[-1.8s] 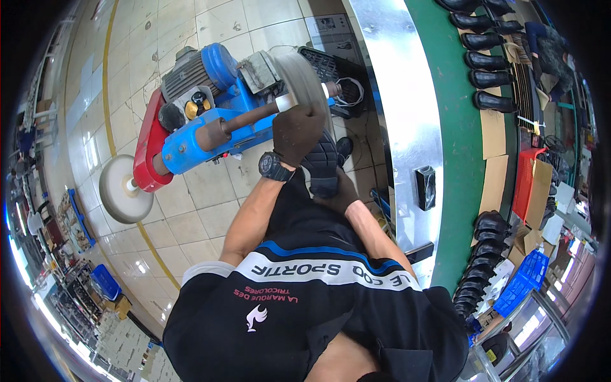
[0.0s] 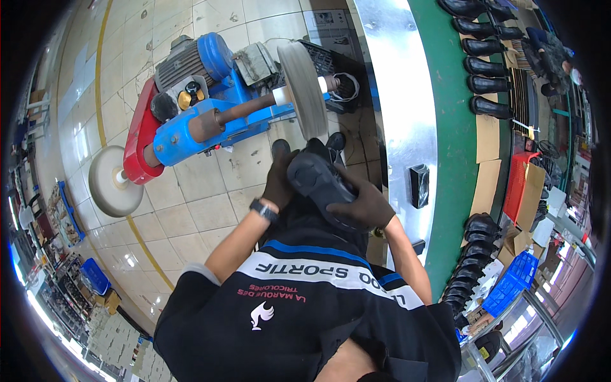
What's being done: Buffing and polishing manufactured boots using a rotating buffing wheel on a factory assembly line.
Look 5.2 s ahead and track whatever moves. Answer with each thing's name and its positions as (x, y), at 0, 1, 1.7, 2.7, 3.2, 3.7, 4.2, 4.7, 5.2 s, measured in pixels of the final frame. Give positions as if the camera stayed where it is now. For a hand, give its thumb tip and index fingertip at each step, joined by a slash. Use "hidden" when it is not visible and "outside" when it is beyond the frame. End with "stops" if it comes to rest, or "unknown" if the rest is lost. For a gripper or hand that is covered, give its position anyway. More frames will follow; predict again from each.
black ankle boot: (323, 188) (330, 168) (311, 149) (407, 175) (490, 207) (486, 216) stops
black ankle boot: (491, 108) (491, 108) (491, 108) (491, 108) (491, 108) (491, 108) (473, 106) (421, 177) (354, 173)
left hand: (286, 152)/(300, 149) (303, 133)/(315, 135) (288, 143)/(297, 137) (340, 162)/(347, 152) (386, 124)/(382, 127) (320, 156)/(319, 157) (370, 136)/(372, 124) (387, 130)/(394, 141) (296, 125)/(317, 124)
right hand: (333, 209)/(340, 164) (362, 162)/(330, 165) (330, 140)/(306, 140) (391, 182)/(394, 177) (470, 212)/(468, 209) (472, 143)/(472, 153) (471, 106)/(480, 112) (450, 196)/(463, 144) (368, 203)/(361, 194)

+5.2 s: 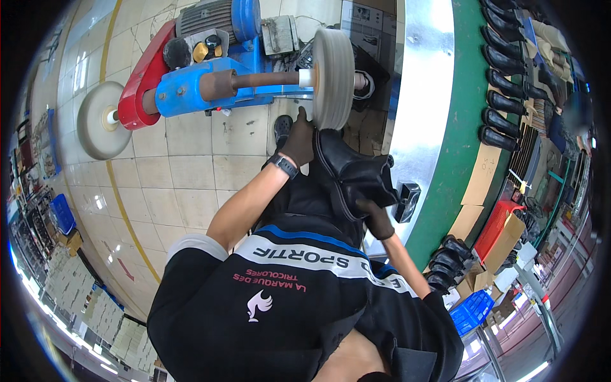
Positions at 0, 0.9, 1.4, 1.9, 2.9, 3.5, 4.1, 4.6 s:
black ankle boot: (353, 174) (334, 170) (326, 156) (335, 150) (333, 139) (326, 146) (323, 137) (314, 149)
left hand: (309, 109)/(332, 115) (310, 109)/(334, 124) (324, 119)/(341, 123) (302, 114)/(307, 115) (370, 193)/(365, 185) (320, 124)/(322, 109) (329, 146)/(338, 129) (308, 115)/(313, 119)
right hand: (357, 205)/(352, 194) (332, 202)/(346, 168) (336, 174)/(333, 143) (361, 147)/(338, 147) (305, 184)/(317, 159) (345, 128)/(316, 123) (343, 126)/(322, 127) (318, 139)/(302, 141)

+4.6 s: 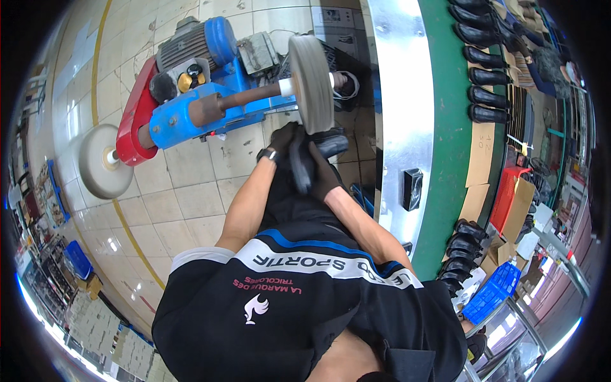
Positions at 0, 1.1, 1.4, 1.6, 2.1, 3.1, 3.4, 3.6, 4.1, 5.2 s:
black ankle boot: (310, 156) (325, 171) (309, 168) (314, 168) (343, 169) (325, 160) (320, 152) (308, 148) (303, 145) (473, 229)
left hand: (298, 124)/(305, 127) (297, 119)/(313, 127) (275, 136)/(286, 134) (282, 152)/(282, 149) (307, 149)/(306, 138) (301, 126)/(311, 130) (292, 122)/(301, 126) (285, 142)/(286, 132) (270, 154)/(272, 149) (351, 136)/(342, 154)
right hand: (312, 145)/(297, 150) (320, 174)/(314, 170) (309, 177)/(310, 168) (316, 207)/(340, 159) (369, 182)/(354, 175) (347, 146)/(333, 145) (340, 131)/(327, 133) (323, 134)/(314, 132) (317, 132)/(312, 131) (454, 168)/(455, 176)

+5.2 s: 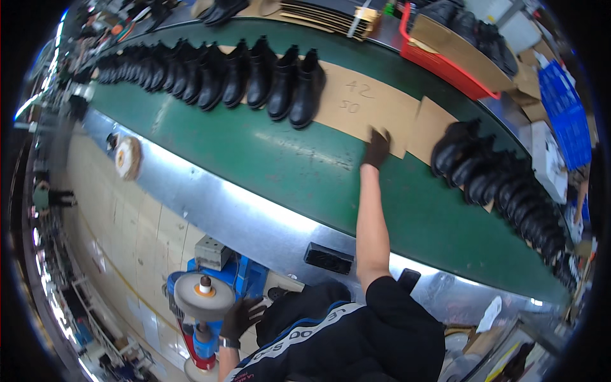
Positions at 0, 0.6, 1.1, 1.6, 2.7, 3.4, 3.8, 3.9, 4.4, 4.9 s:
black ankle boot: (306, 91) (306, 91) (306, 91) (306, 91) (306, 91) (266, 166) (239, 301) (271, 295) (282, 295) (276, 294)
black polishing wax block: (328, 258) (328, 258) (276, 285) (236, 319) (320, 264) stops
left hand: (240, 299)/(258, 300) (258, 318)/(271, 315) (257, 316)/(263, 309) (261, 329)/(265, 323) (258, 317)/(264, 313) (253, 272)/(233, 255) (201, 300)/(195, 278) (222, 290)/(225, 276) (236, 293)/(247, 281) (233, 287)/(239, 276)
right hand: (363, 132)/(377, 128) (319, 228)/(324, 213) (304, 281)/(292, 253) (261, 313)/(247, 285) (305, 194)/(310, 168) (261, 149)/(275, 142) (249, 316)/(245, 330) (280, 319)/(279, 290) (291, 310)/(290, 305) (283, 306)/(282, 301)

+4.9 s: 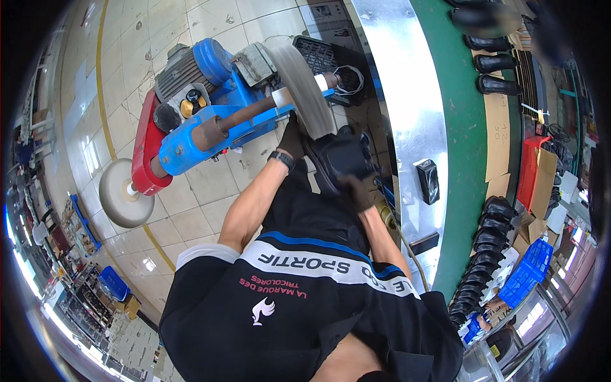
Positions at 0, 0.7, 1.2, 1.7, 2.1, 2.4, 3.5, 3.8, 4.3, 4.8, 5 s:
black ankle boot: (340, 160) (309, 157) (329, 152) (327, 154) (337, 184) (340, 176) (323, 165) (335, 173) (344, 158) (327, 169) (324, 162)
left hand: (302, 112)/(319, 109) (308, 125)/(317, 124) (288, 130)/(297, 130) (304, 107)/(301, 117) (375, 160)/(368, 156) (320, 174)/(318, 164) (288, 148)/(298, 144) (320, 143)/(327, 139) (325, 141)/(323, 120) (308, 163)/(309, 140) (297, 151)/(300, 135)
right hand: (340, 178)/(334, 173) (326, 169)/(315, 141) (347, 149)/(334, 151) (328, 183)/(336, 155) (320, 185)/(317, 163) (344, 164)/(325, 171) (329, 203)/(343, 153) (335, 192)/(347, 150) (365, 155)/(335, 157) (352, 164)/(323, 172) (347, 147)/(316, 151)

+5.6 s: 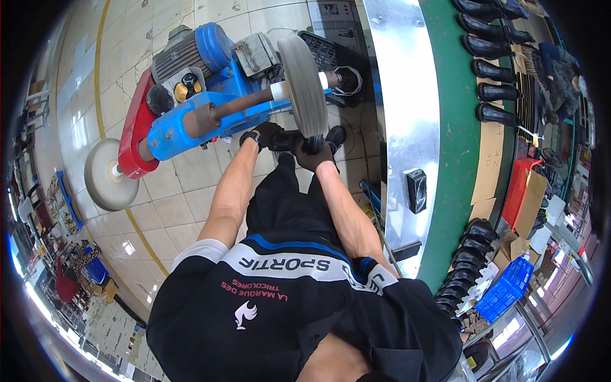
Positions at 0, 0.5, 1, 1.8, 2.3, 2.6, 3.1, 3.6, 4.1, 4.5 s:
black ankle boot: (296, 143) (369, 165) (490, 212) stops
black ankle boot: (496, 115) (496, 115) (496, 115) (493, 124) (499, 148) (450, 209) (350, 174) (319, 155) (303, 179) (305, 159)
left hand: (278, 142)/(280, 138) (319, 173)/(321, 159) (397, 98)/(400, 87) (353, 134)/(353, 127) (424, 112)/(423, 107) (379, 139)/(387, 146) (290, 119)/(322, 118) (295, 93)/(317, 101) (290, 125)/(308, 132) (290, 119)/(316, 126)
right hand: (315, 132)/(300, 130) (367, 169)/(383, 155) (472, 218)/(469, 214) (471, 102)/(477, 120) (444, 148)/(462, 134) (445, 214)/(452, 168) (357, 187)/(354, 175) (332, 150)/(319, 147) (320, 205)/(329, 162) (318, 179)/(326, 147)

